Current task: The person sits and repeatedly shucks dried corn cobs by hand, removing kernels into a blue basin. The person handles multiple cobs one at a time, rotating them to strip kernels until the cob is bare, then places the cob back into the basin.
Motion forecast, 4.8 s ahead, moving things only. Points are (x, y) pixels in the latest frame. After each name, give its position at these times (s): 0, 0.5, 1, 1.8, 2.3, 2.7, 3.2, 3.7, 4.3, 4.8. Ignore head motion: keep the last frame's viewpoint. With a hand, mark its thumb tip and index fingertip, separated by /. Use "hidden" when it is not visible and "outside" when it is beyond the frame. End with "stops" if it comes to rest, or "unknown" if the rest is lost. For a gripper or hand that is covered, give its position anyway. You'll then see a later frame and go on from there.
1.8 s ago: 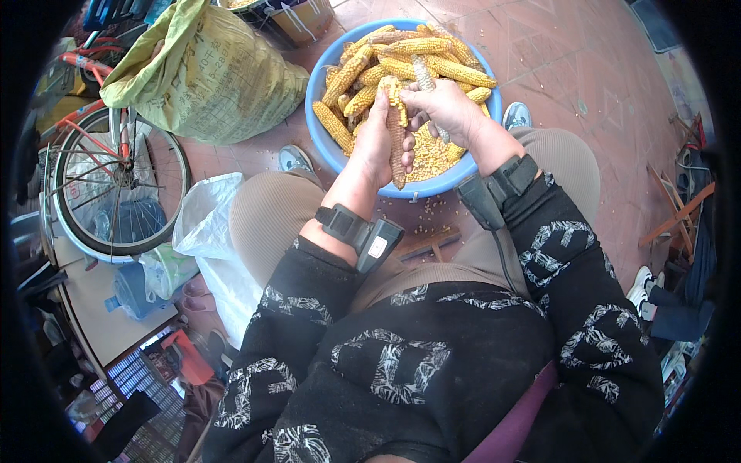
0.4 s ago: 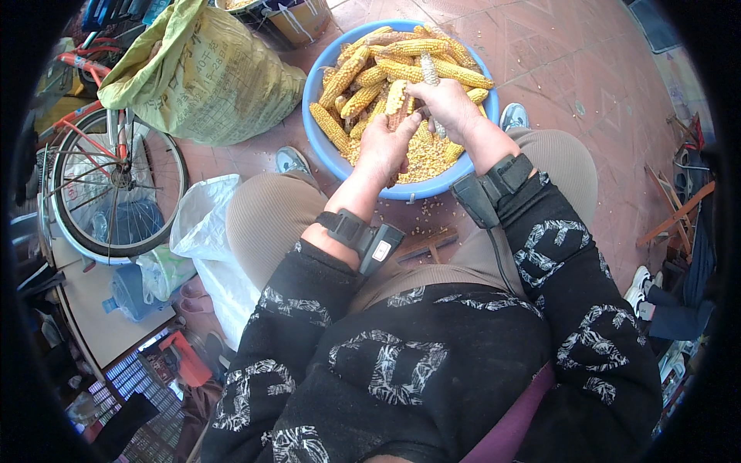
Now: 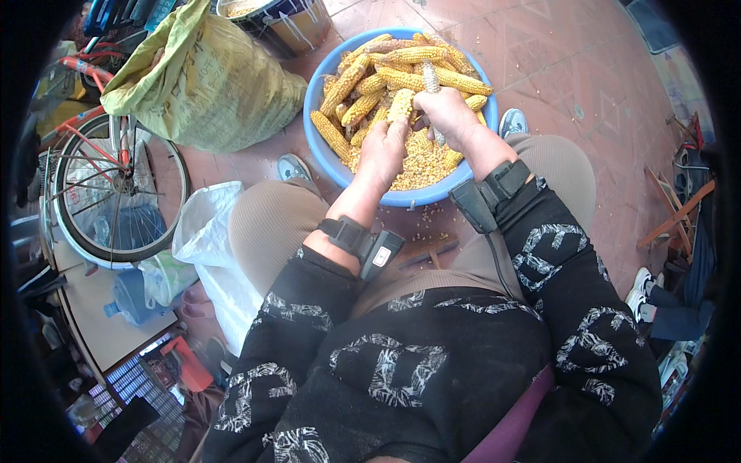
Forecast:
corn cob with reddish core: (398, 118) (408, 119) (406, 134) (406, 134) (405, 144) (401, 144) (405, 145) (389, 139) (392, 113) (395, 114)
bare gray corn cob: (434, 97) (435, 94) (429, 95) (427, 97) (422, 94) (428, 97) (427, 96) (425, 88) (478, 179) (520, 299)
left hand: (405, 118)/(402, 135) (418, 119)/(414, 132) (402, 112)/(421, 136) (396, 114)/(412, 130) (401, 118)/(414, 138) (394, 119)/(410, 136) (412, 127)/(418, 140) (392, 122)/(400, 137) (401, 103)/(409, 120) (409, 108)/(413, 130)
right hand: (415, 104)/(410, 106) (413, 77)/(402, 85) (405, 77)/(401, 92) (405, 71)/(395, 89) (395, 82)/(395, 96) (403, 77)/(395, 92) (399, 81)/(401, 97) (400, 84)/(414, 87) (380, 199)/(406, 188) (428, 340)/(406, 284)

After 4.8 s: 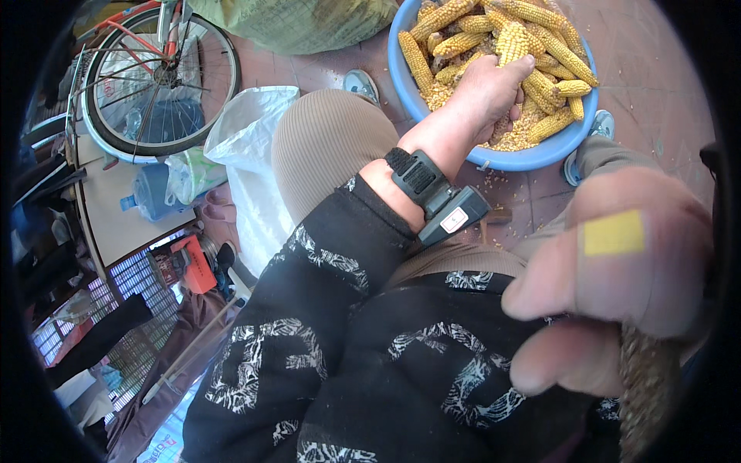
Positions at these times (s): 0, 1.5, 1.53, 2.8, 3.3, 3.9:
corn cob with reddish core: (509, 64) (511, 63) (511, 63) (513, 63) (508, 81) (513, 98)
bare gray corn cob: (648, 382) (613, 426) (612, 427) (621, 433) (589, 41) (542, 58)
left hand: (528, 64)/(523, 88) (530, 65)/(524, 84) (530, 65)/(525, 83) (531, 64)/(525, 79) (506, 45)/(524, 71) (519, 80)/(528, 108)
right hand: (520, 377)/(540, 309) (523, 387)/(536, 311) (522, 388)/(537, 313) (526, 389)/(522, 347) (548, 13)/(537, 25) (522, 36)/(516, 41)

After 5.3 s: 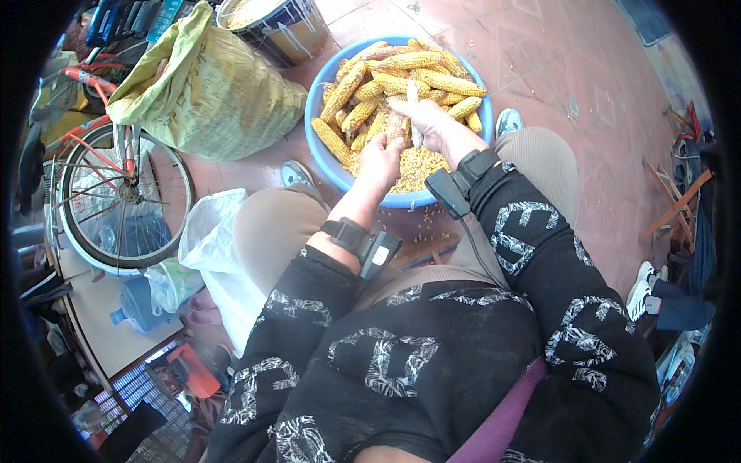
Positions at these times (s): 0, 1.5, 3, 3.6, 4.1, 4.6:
corn cob with reddish core: (395, 130) (432, 160) (407, 142) (408, 129) (405, 135) (395, 125)
bare gray corn cob: (413, 112) (440, 102) (435, 103) (428, 93) (421, 99) (416, 101)
right hand: (391, 102)/(405, 91) (415, 106)/(421, 107) (416, 79)/(402, 90) (416, 73)/(402, 91) (403, 81)/(396, 101) (398, 80)/(393, 98)

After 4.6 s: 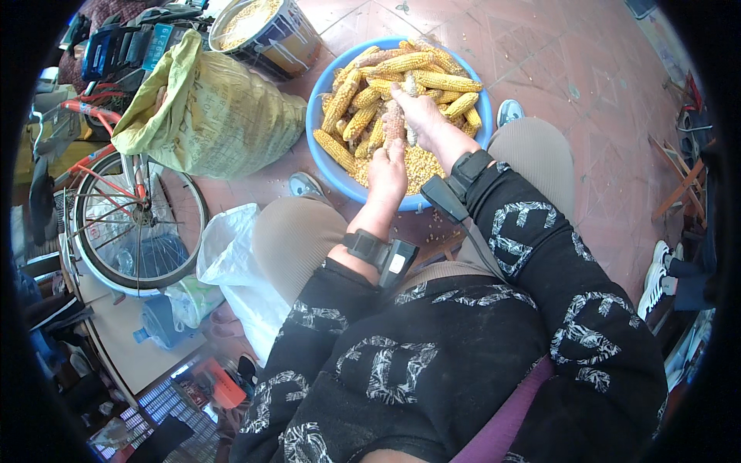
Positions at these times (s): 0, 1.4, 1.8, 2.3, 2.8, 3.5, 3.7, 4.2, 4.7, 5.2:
corn cob with reddish core: (394, 130) (384, 140) (374, 133) (180, 87) hidden hidden hidden hidden hidden hidden
bare gray corn cob: (411, 104) (420, 106) (421, 92) (438, 92) (462, 61) (479, 57) (482, 58) (465, 61) (424, 80) (418, 79)
slim yellow corn cob: (376, 135) (376, 135) (376, 135) (376, 135) (376, 135) (376, 135) (376, 135) (381, 123) (403, 116) (401, 111)
left hand: (396, 139)/(396, 153) (371, 144)/(391, 169) (360, 144)/(387, 170) (161, 82)/(190, 70) (322, 122)/(336, 127) (352, 125)/(356, 130) (356, 136)/(361, 142) (386, 128)/(387, 139) (394, 116)/(407, 118) (405, 104)/(414, 118)
right hand: (391, 86)/(389, 103) (389, 95)/(391, 113) (398, 107)/(387, 103) (416, 95)/(420, 96) (433, 58)/(433, 72) (451, 52)/(443, 67) (452, 53)/(443, 66) (437, 65)/(435, 73) (403, 69)/(395, 83) (394, 70)/(392, 87)

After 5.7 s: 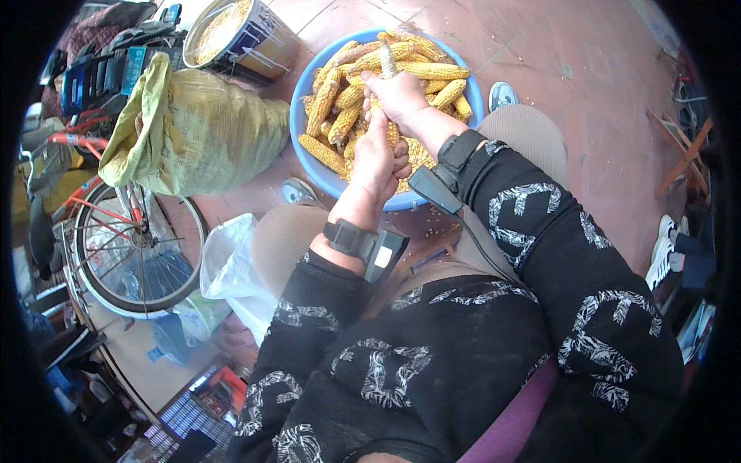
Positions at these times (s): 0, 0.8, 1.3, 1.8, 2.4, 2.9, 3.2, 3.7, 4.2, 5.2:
bare gray corn cob: (390, 74) (381, 75) (374, 77) (383, 82) (392, 70) (388, 82) (390, 70) stops
slim yellow corn cob: (386, 124) (374, 118) (372, 124) (368, 114) (378, 115) (362, 112) (374, 111) (368, 110) (376, 113) (379, 118)
left hand: (377, 112)/(395, 127) (355, 109)/(385, 120) (360, 110)/(384, 121) (351, 103)/(373, 108) (365, 102)/(386, 113) (348, 104)/(376, 110) (370, 100)/(384, 103) (362, 106)/(379, 113) (382, 115)/(387, 123) (394, 123)/(376, 125)
right hand: (361, 77)/(364, 91) (353, 75)/(356, 87) (351, 84)/(359, 83) (356, 69)/(352, 86) (360, 70)/(365, 84) (362, 60)/(356, 83) (360, 66)/(363, 83) (365, 55)/(359, 79) (368, 66)/(373, 89) (361, 71)/(371, 93)

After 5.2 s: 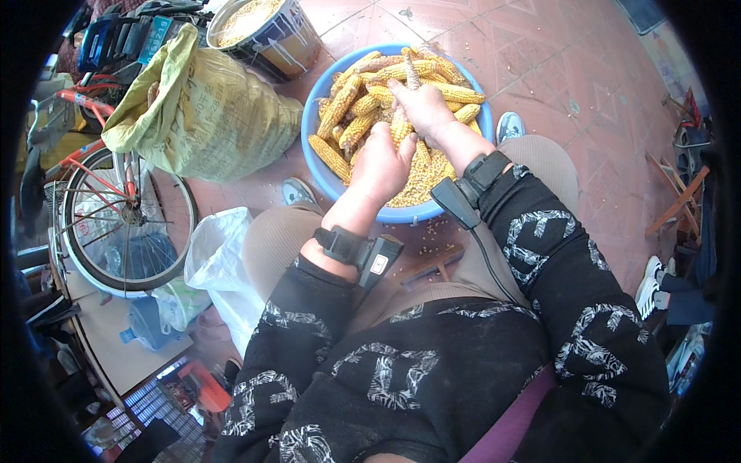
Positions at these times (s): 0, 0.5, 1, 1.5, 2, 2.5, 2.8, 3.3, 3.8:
slim yellow corn cob: (401, 127) (388, 118) (384, 115) (383, 115) (380, 114) (387, 113) (382, 114) (383, 113) (380, 123)
left hand: (412, 136)/(393, 135) (371, 111)/(400, 125) (390, 122)/(383, 126) (395, 133)/(369, 120) (385, 119)/(377, 122) (397, 128)/(381, 117) (394, 129)/(374, 115) (394, 132)/(370, 113) (379, 116)/(394, 119)
right hand: (387, 80)/(392, 103) (398, 66)/(388, 94) (394, 84)/(391, 99) (395, 99)/(388, 97) (395, 98)/(388, 93) (398, 100)/(389, 99) (395, 104)/(385, 102) (396, 99)/(386, 99) (397, 95)/(386, 93)

